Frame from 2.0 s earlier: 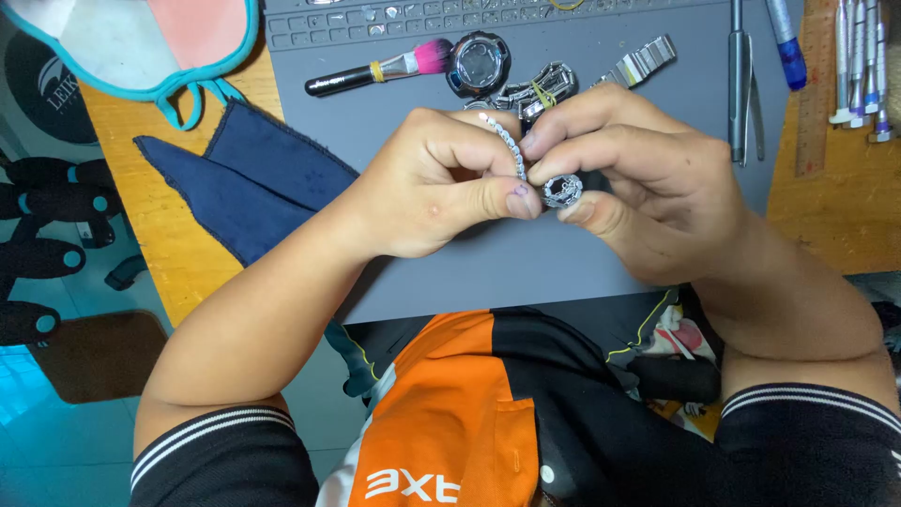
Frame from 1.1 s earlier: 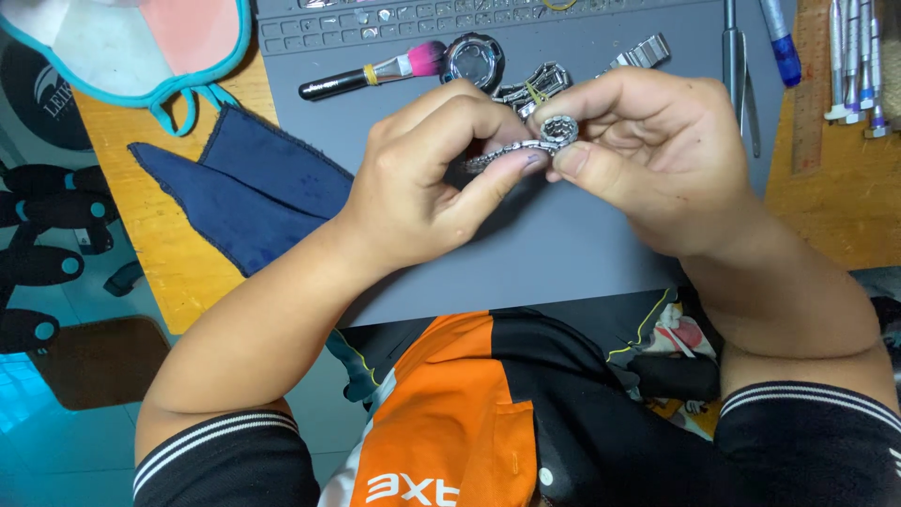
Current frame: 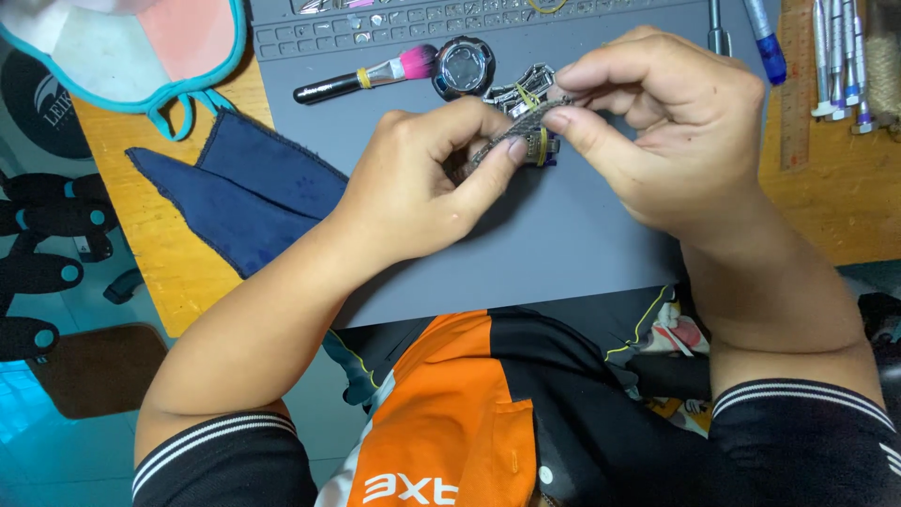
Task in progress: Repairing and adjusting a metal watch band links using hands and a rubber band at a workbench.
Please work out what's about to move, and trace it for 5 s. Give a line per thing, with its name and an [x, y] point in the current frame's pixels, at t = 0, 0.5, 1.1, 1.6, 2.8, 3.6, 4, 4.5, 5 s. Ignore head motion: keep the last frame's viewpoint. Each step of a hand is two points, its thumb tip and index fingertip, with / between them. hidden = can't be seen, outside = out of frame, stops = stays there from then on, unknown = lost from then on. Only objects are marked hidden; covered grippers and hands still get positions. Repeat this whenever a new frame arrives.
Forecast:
silver fine-link metal watch band: [529, 124] [527, 139] [525, 132] [520, 137] [508, 153] [514, 151] [507, 182] [493, 201] [485, 197]
left hand: [520, 147]/[505, 163] [525, 156]/[511, 155] [516, 145]/[509, 150] [518, 154]/[505, 158] [521, 161]/[512, 161] [518, 156]/[511, 168] [499, 172]/[503, 190] [504, 185]/[491, 197] [502, 186]/[484, 199]
right hand: [544, 108]/[563, 78] [542, 145]/[565, 83] [548, 124]/[551, 58] [546, 131]/[566, 89] [537, 152]/[538, 137] [561, 127]/[549, 113] [520, 180]/[533, 149] [503, 202]/[507, 191] [519, 207]/[511, 208]

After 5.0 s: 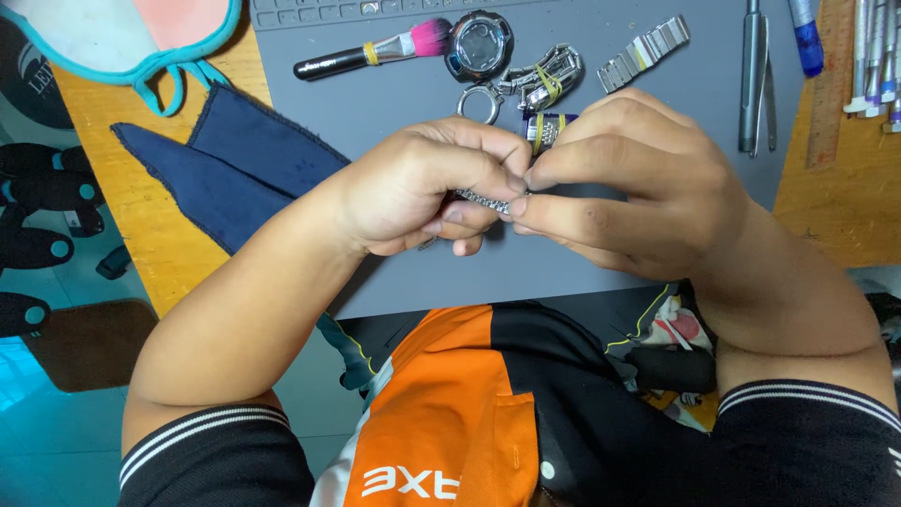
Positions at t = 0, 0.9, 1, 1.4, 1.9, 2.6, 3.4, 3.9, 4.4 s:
silver fine-link metal watch band: [496, 204] [511, 187] [515, 193] [502, 189] [511, 188] [589, 139] [543, 121] [531, 130] [551, 134]
left hand: [513, 192]/[495, 205] [528, 160]/[501, 193] [534, 170]/[510, 202] [534, 165]/[512, 198] [532, 160]/[501, 196] [558, 223]/[571, 250] [550, 188]/[527, 192] [544, 171]/[542, 200] [540, 185]/[552, 135]
right hand: [532, 217]/[524, 217] [570, 190]/[542, 180] [571, 190]/[546, 182] [542, 207]/[531, 173] [547, 179]/[544, 172] [596, 134]/[610, 122] [557, 158]/[557, 158] [566, 156]/[567, 156] [557, 153]/[565, 156]

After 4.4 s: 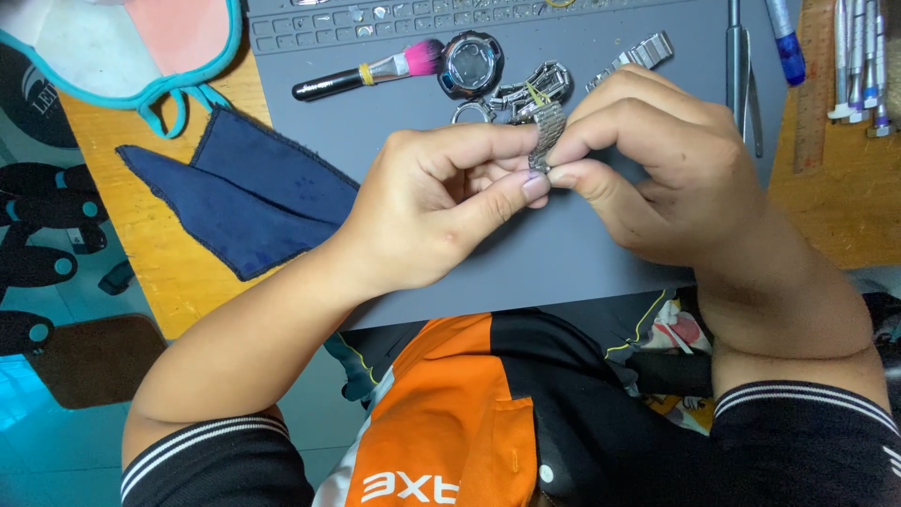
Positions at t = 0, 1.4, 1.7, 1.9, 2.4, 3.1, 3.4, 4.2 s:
silver fine-link metal watch band: [545, 141] [532, 131] [531, 125] [535, 129] [523, 134] [511, 134] stops
left hand: [535, 191]/[546, 142] [517, 163]/[548, 136] [517, 167]/[544, 127] [513, 168]/[549, 135] [514, 166]/[523, 172] [523, 176]/[530, 182] [528, 182]/[515, 195] [531, 178]/[529, 183]
right hand: [551, 160]/[559, 162] [548, 148]/[548, 116] [541, 129]/[549, 111] [549, 146]/[553, 113] [557, 182]/[545, 137] [564, 190]/[542, 140] [559, 189]/[538, 139] [549, 187]/[546, 138]

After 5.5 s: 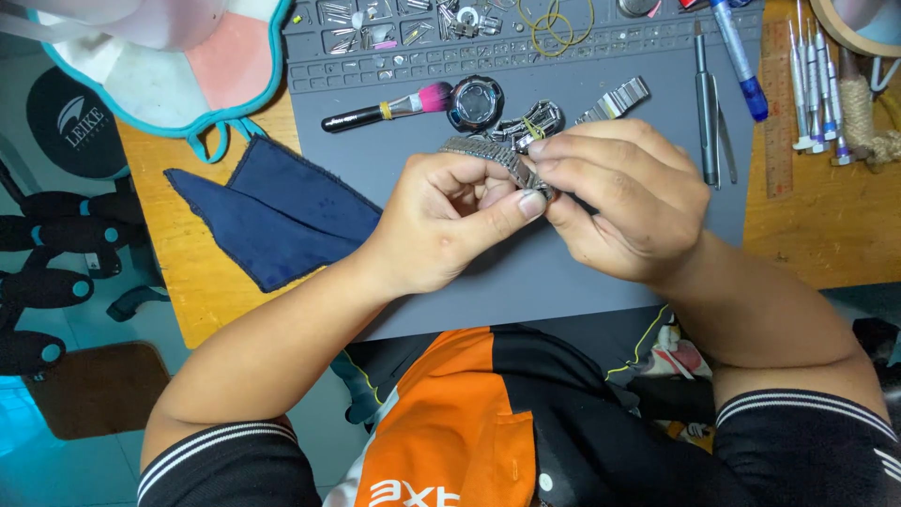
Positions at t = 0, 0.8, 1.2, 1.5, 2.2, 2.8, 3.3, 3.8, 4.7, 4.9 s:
silver fine-link metal watch band: [515, 166] [507, 166] [503, 166] [499, 164] [505, 177] [506, 179] [510, 181] [518, 198] stops
left hand: [539, 202]/[490, 225] [540, 209]/[494, 227] [540, 211]/[472, 233] [538, 207]/[487, 227] [539, 217]/[488, 238] [536, 224]/[532, 222] [536, 219]/[516, 225] [540, 239]/[512, 250] [529, 232]/[506, 239] [529, 232]/[518, 237]
right hand: [539, 185]/[546, 167] [550, 190]/[533, 171] [554, 195]/[528, 176] [547, 200]/[526, 167] [531, 188]/[536, 176] [539, 211]/[532, 187] [523, 212]/[532, 189] [524, 237]/[533, 217] [517, 259]/[540, 232] [518, 261]/[549, 236]

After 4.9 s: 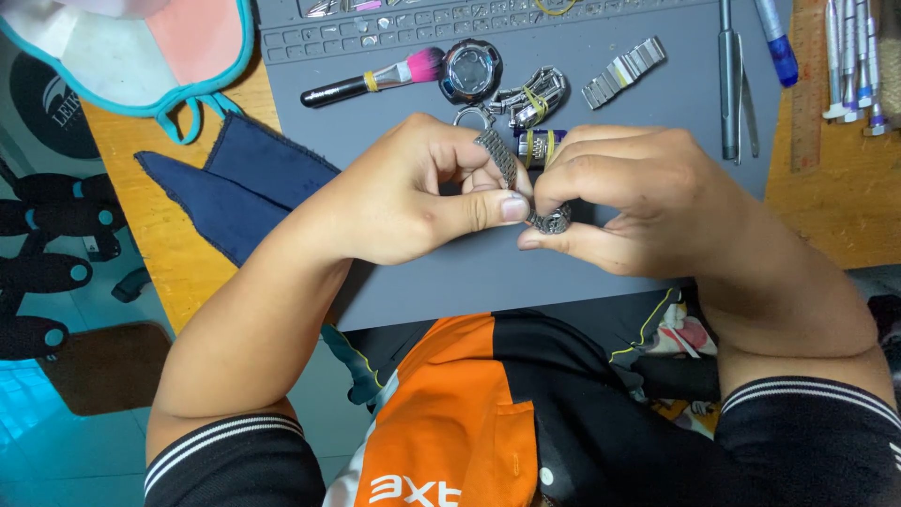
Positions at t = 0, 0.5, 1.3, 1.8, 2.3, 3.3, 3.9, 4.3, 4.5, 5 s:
silver fine-link metal watch band: [512, 179] [512, 182] [521, 194] [518, 188] [521, 189] [518, 144] [497, 162] [498, 157] [495, 149] [494, 148]
left hand: [527, 212]/[515, 217] [527, 217]/[524, 218] [514, 188]/[481, 196] [510, 181]/[467, 197] [510, 176]/[506, 182] [517, 166]/[517, 167] [532, 200]/[539, 98] [528, 184]/[545, 108] [525, 176]/[535, 97] [525, 179]/[537, 99]
right hand: [515, 243]/[549, 215] [518, 242]/[546, 228] [508, 227]/[557, 201] [506, 218]/[547, 202] [516, 198]/[532, 193] [550, 185]/[542, 163] [532, 175]/[517, 157] [517, 173]/[525, 141] [533, 168]/[532, 144] [519, 151]/[532, 142]

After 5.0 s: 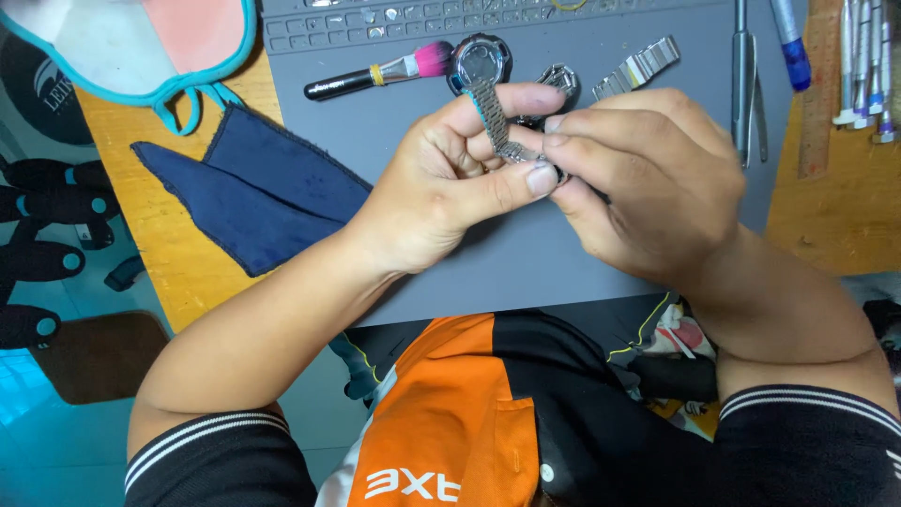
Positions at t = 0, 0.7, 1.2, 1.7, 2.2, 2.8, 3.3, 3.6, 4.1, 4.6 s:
silver fine-link metal watch band: [512, 151] [507, 151] [505, 152] [504, 158] [510, 156] [567, 138] [564, 127] [551, 134] [546, 136] [545, 139]
left hand: [543, 182]/[557, 102] [546, 187]/[561, 102] [550, 190]/[555, 90] [551, 186]/[556, 94] [552, 180]/[560, 74] [560, 241]/[575, 272] [546, 164]/[561, 148] [537, 148]/[549, 179] [540, 157]/[552, 173] [552, 177]/[552, 178]
right hand: [539, 154]/[553, 146] [559, 180]/[535, 147] [550, 174]/[549, 148] [534, 171]/[544, 152] [537, 169]/[545, 159] [571, 134]/[591, 108] [568, 129]/[592, 108] [549, 164]/[572, 123] [565, 170]/[561, 136] [563, 174]/[560, 140]

